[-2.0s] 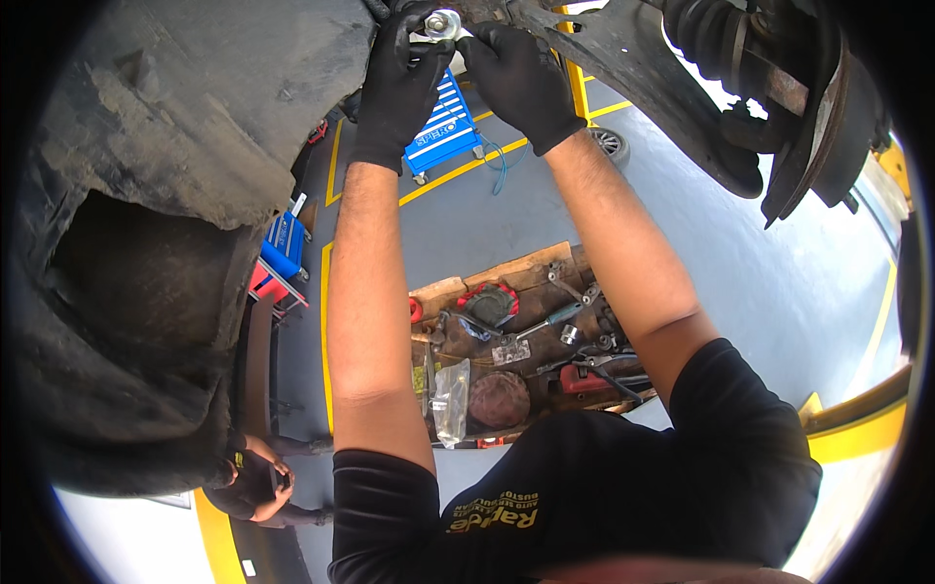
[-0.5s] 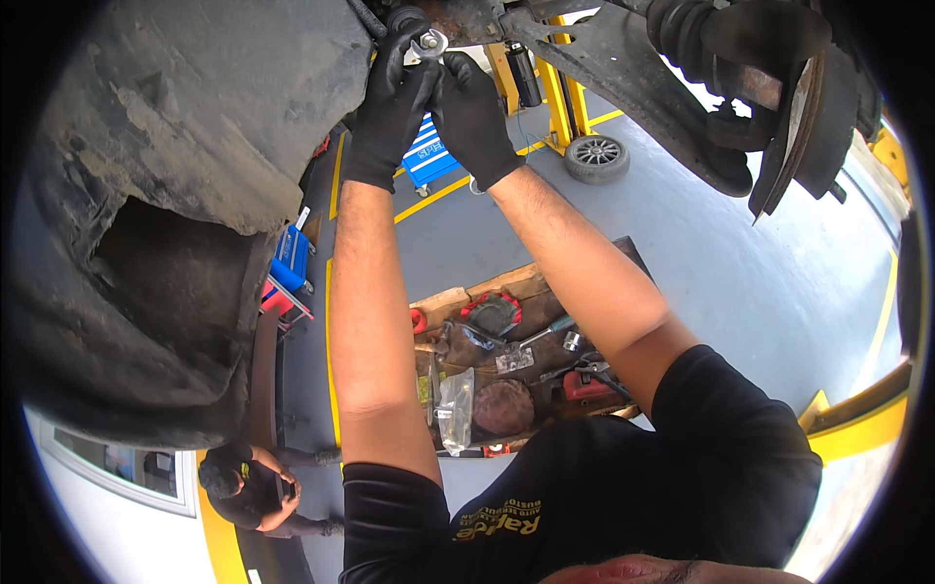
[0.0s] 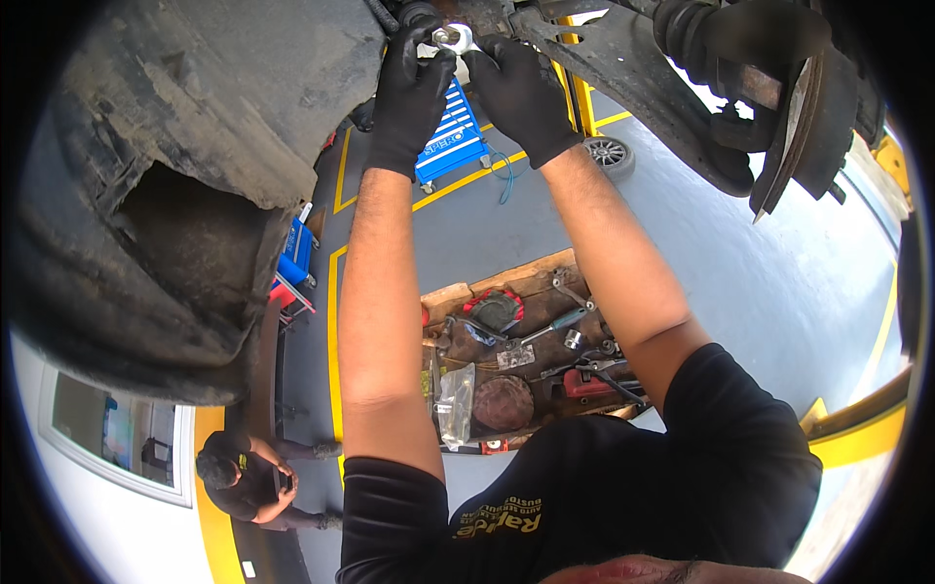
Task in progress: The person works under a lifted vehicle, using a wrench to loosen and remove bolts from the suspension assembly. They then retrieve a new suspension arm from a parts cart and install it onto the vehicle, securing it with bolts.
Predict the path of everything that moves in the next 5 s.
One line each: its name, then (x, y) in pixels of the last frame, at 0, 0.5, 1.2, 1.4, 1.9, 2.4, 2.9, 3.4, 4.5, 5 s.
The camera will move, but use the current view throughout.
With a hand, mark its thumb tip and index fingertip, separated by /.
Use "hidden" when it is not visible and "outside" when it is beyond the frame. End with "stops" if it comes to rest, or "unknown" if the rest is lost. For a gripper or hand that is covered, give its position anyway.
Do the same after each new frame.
silver combination wrench: (469, 48) (471, 49) (447, 130) (471, 69) (470, 46) (458, 47) (462, 75) (474, 44) (471, 65) (473, 43)
right hand: (473, 61)/(470, 57) (475, 58)/(482, 50) (440, 84)/(423, 87) (473, 80)/(469, 86) (470, 60)/(478, 46) (453, 62)/(448, 65) (459, 83)/(453, 92) (470, 58)/(479, 40) (468, 75)/(461, 86) (472, 68)/(479, 41)

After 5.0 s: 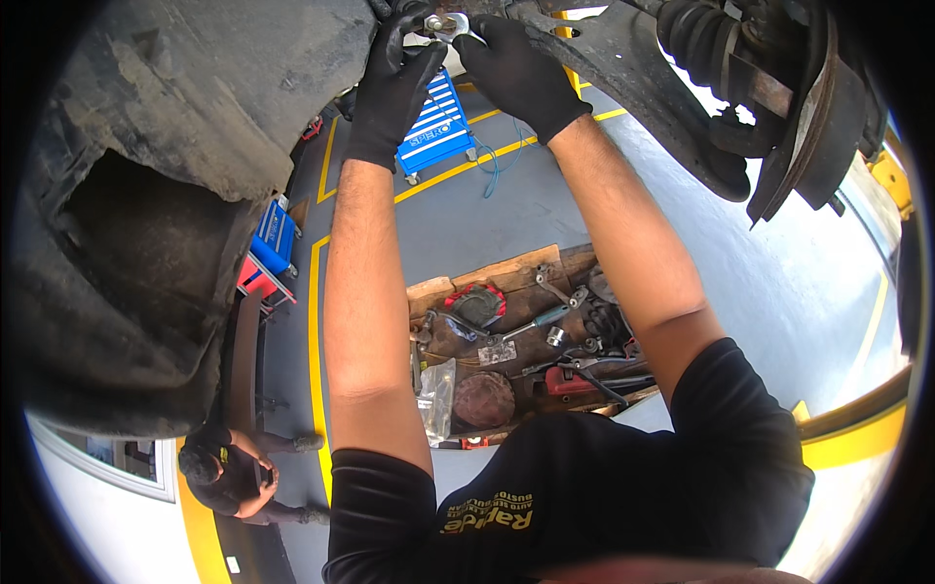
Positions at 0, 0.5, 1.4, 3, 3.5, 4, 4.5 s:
silver combination wrench: (466, 32) (460, 26) (460, 53) (424, 107) (468, 38) (456, 28) (431, 111)
right hand: (463, 57)/(472, 31) (465, 46)/(471, 37) (453, 68)/(452, 72) (427, 41)/(410, 40) (460, 59)/(461, 58) (448, 61)/(449, 50) (426, 45)/(410, 52)

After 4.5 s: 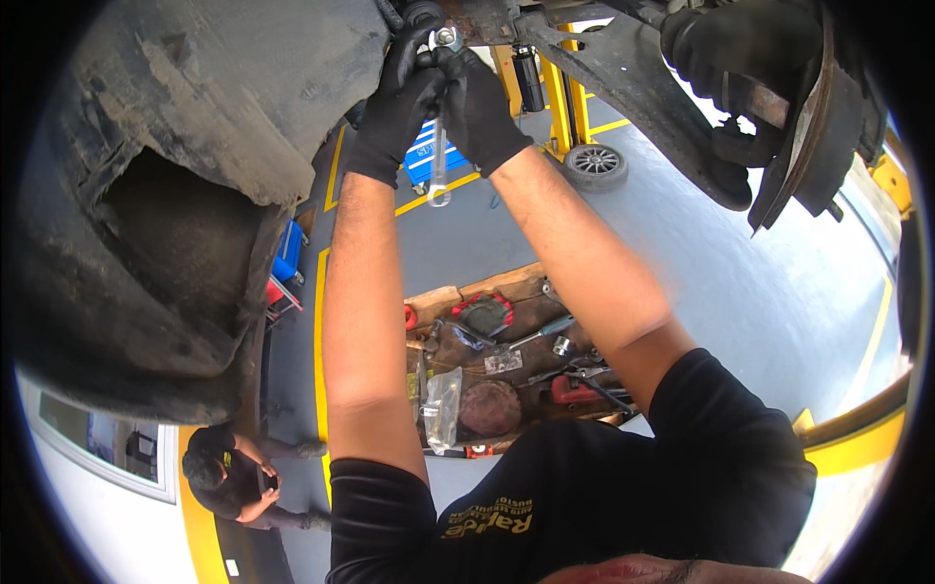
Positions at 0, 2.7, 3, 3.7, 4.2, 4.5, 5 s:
silver combination wrench: (441, 123) (581, 412) (583, 412) hidden hidden hidden hidden
gold tie rod end (suspension arm): (441, 407) (441, 407) (441, 407) (441, 407) (459, 405) (484, 407) (484, 410)
clear plastic parts bag: (441, 407) (441, 407) (441, 407) (441, 407) (457, 402) (482, 405) (481, 405)
right hand: (436, 57)/(421, 64) (525, 415)/(517, 410) (522, 420)/(515, 414) (480, 418)/(477, 406) (469, 411)/(472, 397) (501, 404)/(496, 398) (502, 397)/(504, 389)

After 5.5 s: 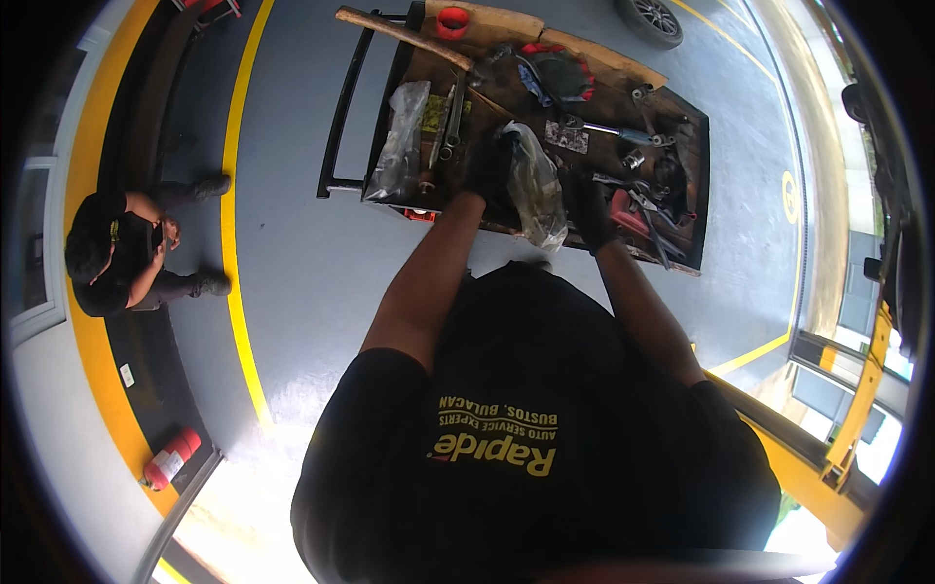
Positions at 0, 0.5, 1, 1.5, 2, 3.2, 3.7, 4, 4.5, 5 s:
gold tie rod end (suspension arm): (535, 190) (532, 188) (521, 189) (528, 183) (554, 171) (518, 185) (535, 186) (538, 180) (547, 172) (546, 195)
clear plastic parts bag: (535, 187) (531, 185) (518, 183) (524, 181) (553, 165) (518, 180) (534, 183) (533, 162) (542, 168) (542, 195)
left hand: (516, 135)/(514, 126) (507, 133)/(503, 124) (496, 156)/(497, 152) (501, 138)/(504, 121) (536, 133)/(533, 112) (474, 133)/(466, 119) (493, 139)/(483, 135) (525, 140)/(516, 138) (540, 168)/(523, 153) (520, 194)/(526, 171)
right hand: (560, 187)/(556, 176) (545, 198)/(543, 177) (549, 174)/(535, 163) (540, 154)/(531, 157) (568, 144)/(562, 121) (491, 147)/(496, 130) (522, 152)/(517, 140) (520, 158)/(532, 121) (529, 164)/(538, 147) (564, 172)/(559, 159)

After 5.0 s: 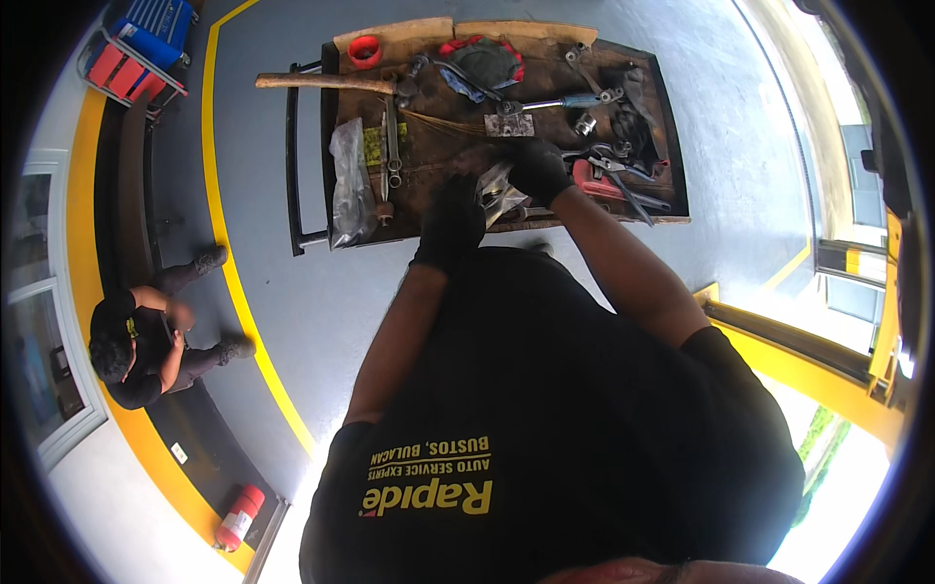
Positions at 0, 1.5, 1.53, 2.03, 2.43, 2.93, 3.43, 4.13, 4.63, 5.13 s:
gold tie rod end (suspension arm): (497, 193) (434, 191) (432, 190) (359, 208) (388, 178) (472, 161) (469, 163) (444, 138) (541, 78) (627, 50)
clear plastic parts bag: (497, 193) (439, 198) (440, 196) (433, 196) (461, 189) stops
left hand: (472, 200)/(472, 175) (403, 199)/(391, 180) (397, 193)/(384, 173) (315, 239)/(302, 250) (343, 209)/(322, 206) (335, 192)/(383, 174) (342, 192)/(402, 181) (331, 69)/(378, 83) (398, 63)/(450, 65) (604, 148)/(634, 95)
right hand: (517, 160)/(509, 148) (478, 202)/(485, 174) (479, 201)/(486, 174) (479, 193)/(493, 152) (460, 189)/(451, 147) (579, 115)/(537, 116) (590, 94)/(539, 102) (527, 189)/(504, 134) (659, 45)/(618, 18) (721, 15)/outside

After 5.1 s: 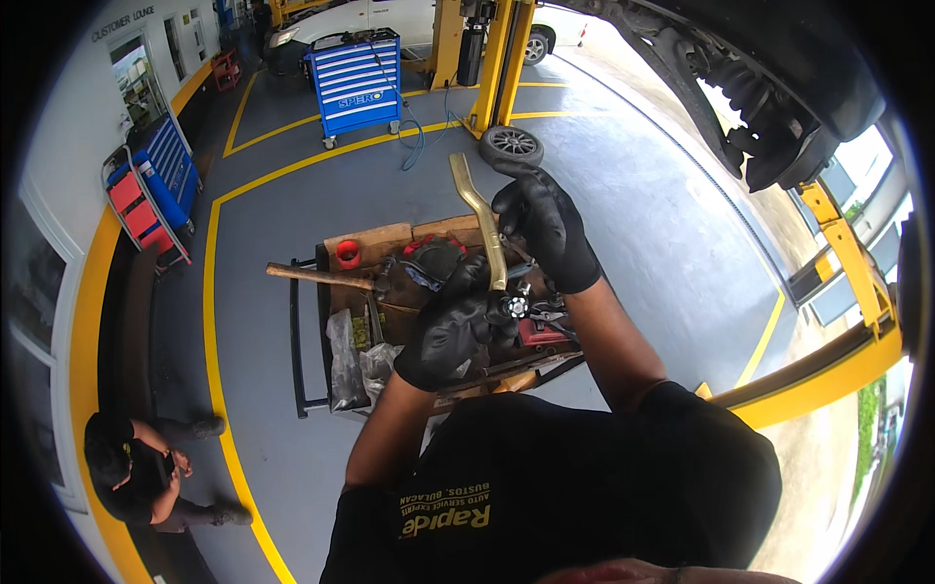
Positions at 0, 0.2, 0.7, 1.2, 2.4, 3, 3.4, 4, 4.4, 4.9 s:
gold tie rod end (suspension arm): (486, 231) (501, 207) (636, 197) (683, 193) (674, 33) (677, 64) (668, 50) (671, 39) (688, 45) (688, 47)
left hand: (481, 289)/(504, 254) (490, 276)/(516, 237) (628, 260)/(630, 215) (691, 227)/(683, 213) (612, 7)/(637, 14) (635, 17)/(650, 26) (614, 10)/(647, 18) (614, 2)/(635, 6) (621, 17)/(636, 6) (639, 17)/(644, 14)
right hand: (535, 179)/(502, 171) (583, 202)/(550, 189) (649, 292)/(678, 239) (697, 263)/(722, 232) (711, 80)/(763, 52) (694, 98)/(746, 40) (686, 101)/(739, 36) (720, 78)/(743, 52) (709, 94)/(711, 61) (700, 118)/(713, 72)

